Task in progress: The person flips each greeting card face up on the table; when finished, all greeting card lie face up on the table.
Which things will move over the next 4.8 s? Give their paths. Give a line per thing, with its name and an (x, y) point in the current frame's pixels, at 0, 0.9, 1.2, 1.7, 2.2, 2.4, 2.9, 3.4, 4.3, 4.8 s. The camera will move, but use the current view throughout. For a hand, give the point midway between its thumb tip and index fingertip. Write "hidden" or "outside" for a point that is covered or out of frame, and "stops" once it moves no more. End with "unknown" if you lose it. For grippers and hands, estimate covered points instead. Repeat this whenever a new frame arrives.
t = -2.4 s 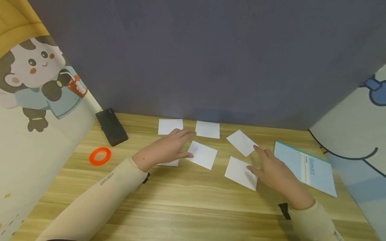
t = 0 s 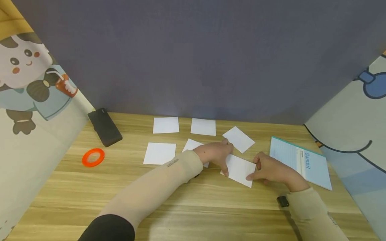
white greeting card with red blossoms: (239, 171) (239, 168) (240, 166) (241, 159) (243, 152) (243, 151) (243, 144) (246, 142) (249, 147) (247, 151)
left hand: (232, 166) (234, 158) (234, 156) (235, 150) (235, 145) (235, 143) (236, 144) (237, 145) (239, 153) (237, 158)
right hand: (254, 172) (255, 170) (257, 167) (259, 160) (262, 152) (261, 149) (261, 144) (258, 144) (256, 140) (253, 143)

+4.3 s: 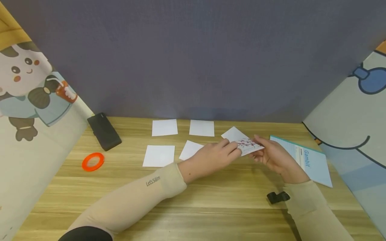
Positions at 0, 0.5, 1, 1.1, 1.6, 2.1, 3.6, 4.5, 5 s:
white greeting card with red blossoms: (246, 147) (245, 151) (243, 152) (243, 152) (242, 152) (241, 155) (237, 164) stops
left hand: (237, 152) (235, 158) (232, 157) (231, 155) (224, 138) (229, 149) (226, 156) (228, 149) (233, 142)
right hand: (253, 139) (251, 142) (252, 145) (252, 145) (256, 147) (255, 150) (251, 163) (252, 157) (252, 147)

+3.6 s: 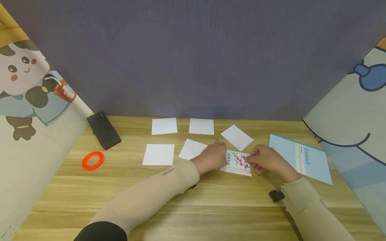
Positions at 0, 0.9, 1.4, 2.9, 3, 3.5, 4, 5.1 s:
left hand: (226, 154) (228, 148) (232, 141) (234, 139) (234, 139) (232, 137) (226, 132) (230, 130)
right hand: (251, 161) (252, 155) (251, 145) (249, 148) (249, 148) (251, 145) stops

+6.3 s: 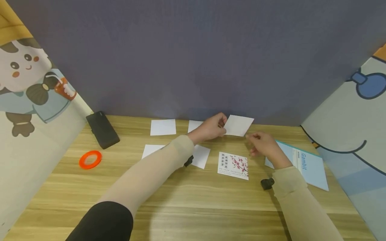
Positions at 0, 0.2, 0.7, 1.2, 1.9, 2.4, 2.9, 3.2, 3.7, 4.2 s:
white greeting card with red blossoms: (238, 126) (238, 125) (239, 126) (238, 131) (238, 137) (238, 137) (237, 136) (237, 134) (236, 134) (234, 138)
left hand: (227, 128) (228, 128) (229, 130) (228, 133) (226, 136) (224, 135) (225, 132) (219, 125) (224, 131) (224, 135)
right hand: (250, 137) (249, 135) (250, 131) (253, 128) (249, 131) (249, 132) (250, 132) (251, 130) (250, 129) (247, 134)

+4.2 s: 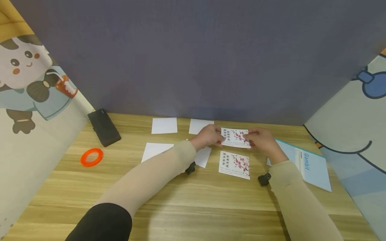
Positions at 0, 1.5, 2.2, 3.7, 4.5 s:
white greeting card with printed front: (203, 157) (203, 157) (203, 157) (190, 154) (191, 154)
left hand: (225, 134) (221, 145) (221, 138) (189, 148) (187, 150)
right hand: (248, 134) (245, 135) (245, 135) (204, 153) (203, 155)

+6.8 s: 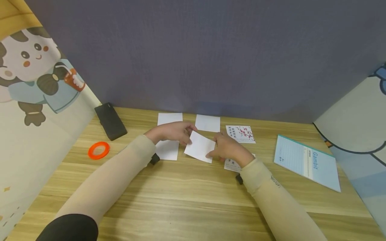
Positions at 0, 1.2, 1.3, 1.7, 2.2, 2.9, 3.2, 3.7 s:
white greeting card with printed front: (200, 147) (202, 140) (202, 139) (202, 135) (203, 128) (210, 122) (210, 125) (217, 126)
left hand: (196, 138) (195, 130) (195, 129) (195, 127) (198, 122) (203, 121) (205, 126) (206, 133)
right hand: (212, 151) (216, 137) (217, 135) (219, 128) (223, 125) (224, 124) (224, 124) (228, 121)

